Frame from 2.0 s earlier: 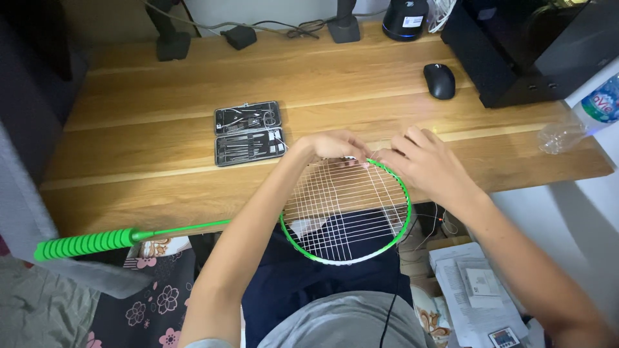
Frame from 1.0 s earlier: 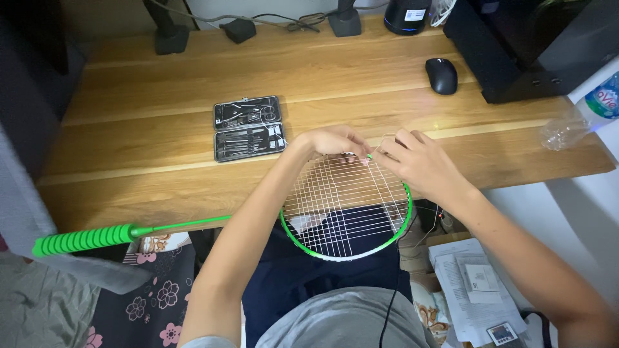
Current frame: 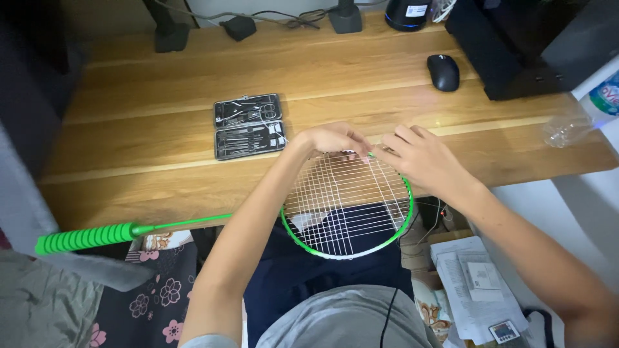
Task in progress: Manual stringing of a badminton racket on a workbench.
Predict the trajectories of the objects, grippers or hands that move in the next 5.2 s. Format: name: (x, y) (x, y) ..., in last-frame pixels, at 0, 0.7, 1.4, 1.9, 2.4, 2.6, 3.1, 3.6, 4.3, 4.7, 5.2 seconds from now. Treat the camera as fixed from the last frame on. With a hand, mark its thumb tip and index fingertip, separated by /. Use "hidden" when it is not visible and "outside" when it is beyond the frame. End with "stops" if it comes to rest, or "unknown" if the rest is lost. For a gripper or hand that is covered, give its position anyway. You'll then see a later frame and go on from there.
metal tweezers: hidden hidden (398, 158) (412, 156) (411, 158) (412, 157) (400, 163) (398, 173) stops
white racket string: (379, 143) (383, 143) (387, 131) (391, 138) (391, 143) (390, 146) (395, 142) (398, 144) stops
left hand: (367, 160)/(371, 157) (370, 163)/(371, 163) (370, 158)/(369, 157) (376, 150)/(375, 157) (375, 160)/(383, 160) (375, 162)/(385, 158) (378, 161)/(383, 155) (378, 165)/(384, 160) stops
right hand: (396, 164)/(375, 149) (387, 161)/(385, 151) (392, 165)/(393, 151) (409, 162)/(408, 156) (408, 162)/(407, 157) (408, 163)/(406, 155) (390, 167)/(392, 155) (387, 172)/(392, 163) stops

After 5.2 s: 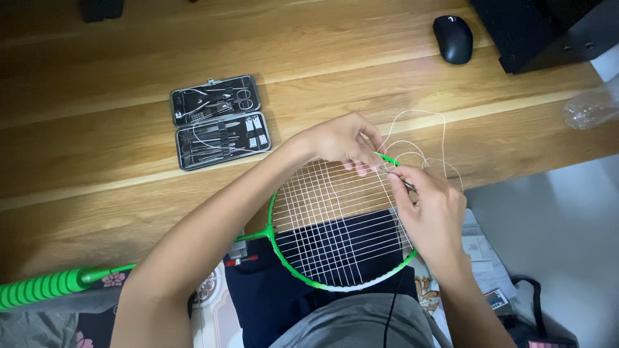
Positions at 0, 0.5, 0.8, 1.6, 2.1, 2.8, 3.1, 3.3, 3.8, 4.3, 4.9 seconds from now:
metal tweezers: (405, 182) (410, 181) (405, 182) (406, 185) (409, 185) (407, 184) (410, 190) (410, 191) (407, 192) (407, 193) (409, 203)
left hand: (379, 165)/(383, 158) (382, 167)/(382, 162) (381, 166)/(382, 162) (379, 166)/(384, 162) (380, 166)/(383, 162) (381, 165)/(383, 161) (384, 170)/(384, 164) (383, 171)/(384, 164) (379, 170)/(382, 163) (384, 171)/(386, 165) (379, 185)/(391, 167)
right hand: (392, 177)/(397, 169) (395, 177)/(402, 168) (392, 184)/(395, 172) (391, 182)/(396, 176) (393, 182)/(396, 172) (391, 178)/(396, 174) (394, 183)/(399, 179) (394, 185)/(398, 181) (390, 186)/(396, 183) (390, 185)/(396, 183) (394, 197)/(398, 194)

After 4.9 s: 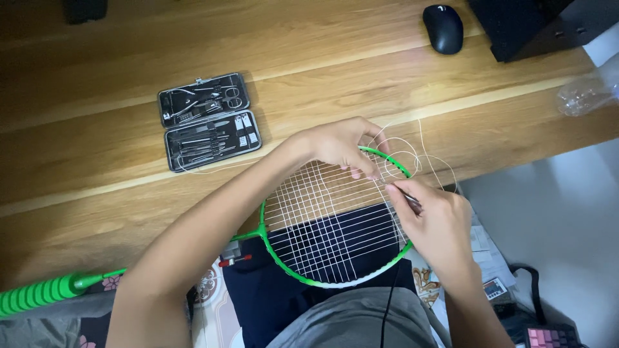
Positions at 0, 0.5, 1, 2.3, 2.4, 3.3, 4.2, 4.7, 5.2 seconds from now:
metal tweezers: (405, 195) (402, 197) (408, 204) (407, 206) (405, 204) (413, 211) (421, 214) (419, 159) hidden
white racket string: (406, 141) (407, 143) (410, 148) (413, 155) (413, 156) (412, 157) (414, 158) (402, 156) (418, 155)
left hand: (375, 177)/(387, 159) (374, 176)/(385, 159) (375, 179)/(388, 160) (374, 186)/(385, 151) (375, 187)/(386, 149) (380, 191)/(390, 156) (377, 195)/(388, 157) stops
right hand: (389, 189)/(394, 186) (387, 189)/(390, 185) (392, 196)/(398, 194) (391, 199)/(396, 193) (390, 198)/(395, 193) (396, 205)/(400, 200) (404, 205)/(411, 196) (416, 167)/(416, 150) (473, 125)/(481, 122)

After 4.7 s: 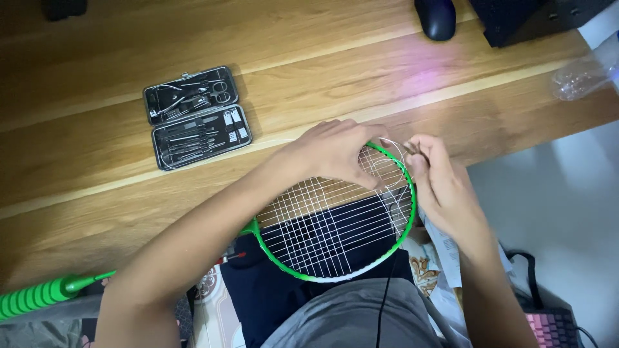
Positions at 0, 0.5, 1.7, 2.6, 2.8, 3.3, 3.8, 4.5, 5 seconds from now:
metal tweezers: (416, 150) hidden (409, 209) (405, 207) (404, 210) (404, 211) (404, 213) (412, 213) (418, 224)
white racket string: (399, 147) (415, 146) (411, 157) stops
left hand: (376, 189)/(386, 145) (374, 188)/(383, 140) (371, 190)/(386, 142) (370, 187)/(384, 139) (371, 188)/(386, 138) (370, 189)/(386, 142) (371, 189)/(389, 138) (377, 190)/(388, 140) (379, 203)/(402, 144)
right hand: (413, 158)/(413, 141) (471, 114)/(479, 110) (396, 209)/(404, 198) (392, 206)/(398, 198) (389, 206)/(396, 198) (391, 207)/(398, 200) (390, 207)/(398, 202) (399, 210)/(405, 202) (402, 221)/(409, 212)

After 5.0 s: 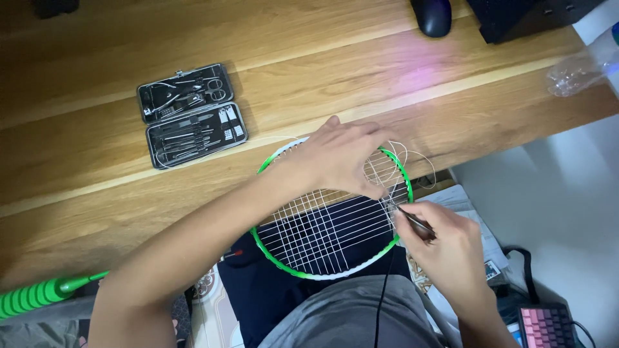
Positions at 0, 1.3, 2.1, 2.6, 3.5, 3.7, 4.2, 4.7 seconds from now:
metal tweezers: (414, 219) (416, 228) (415, 228) (415, 226) (427, 241) (420, 240) (420, 241) (429, 247)
white racket string: (406, 152) (408, 155) (413, 154) (415, 154) (422, 158) (420, 158) (420, 159) (429, 173)
left hand: (374, 198)/(397, 139) (381, 208)/(402, 140) (381, 213)/(402, 144) (383, 212)/(402, 145) (390, 226)/(415, 154) (389, 225)/(415, 154) (389, 223)/(417, 153) (391, 226)/(397, 210)
right hand: (398, 217)/(405, 207) (401, 225)/(408, 216) (398, 225)/(404, 212) (400, 224)/(406, 213) (410, 240)/(416, 229) (405, 237)/(412, 230) (404, 236)/(411, 229) (411, 241)/(418, 230)

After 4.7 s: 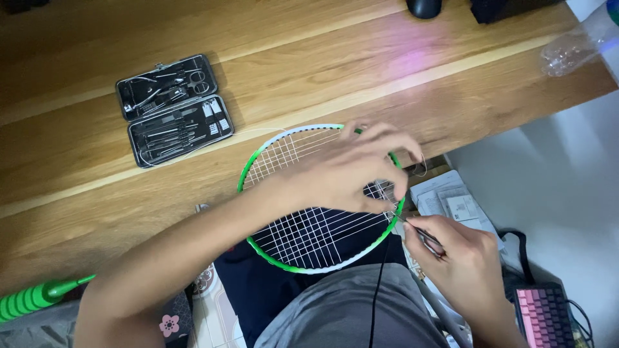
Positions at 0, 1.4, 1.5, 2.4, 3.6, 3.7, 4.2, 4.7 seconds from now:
green and white badminton racket: (315, 211) (319, 198) (320, 198) (321, 199) (313, 196) stops
metal tweezers: (424, 237) (442, 224) (442, 223) (435, 212) (412, 217) stops
white racket string: (422, 162) (396, 137) stops
left hand: (384, 217)/(390, 201) (384, 223)/(382, 217) (386, 222)/(382, 217) (381, 209)/(386, 204) (371, 197)/(383, 183) (372, 200)/(384, 187) (376, 207)/(385, 194) (373, 206)/(390, 191)
right hand: (406, 231)/(412, 220) (428, 222)/(433, 209) (428, 222)/(432, 209) (425, 215)/(428, 202) (403, 221)/(406, 210) stops

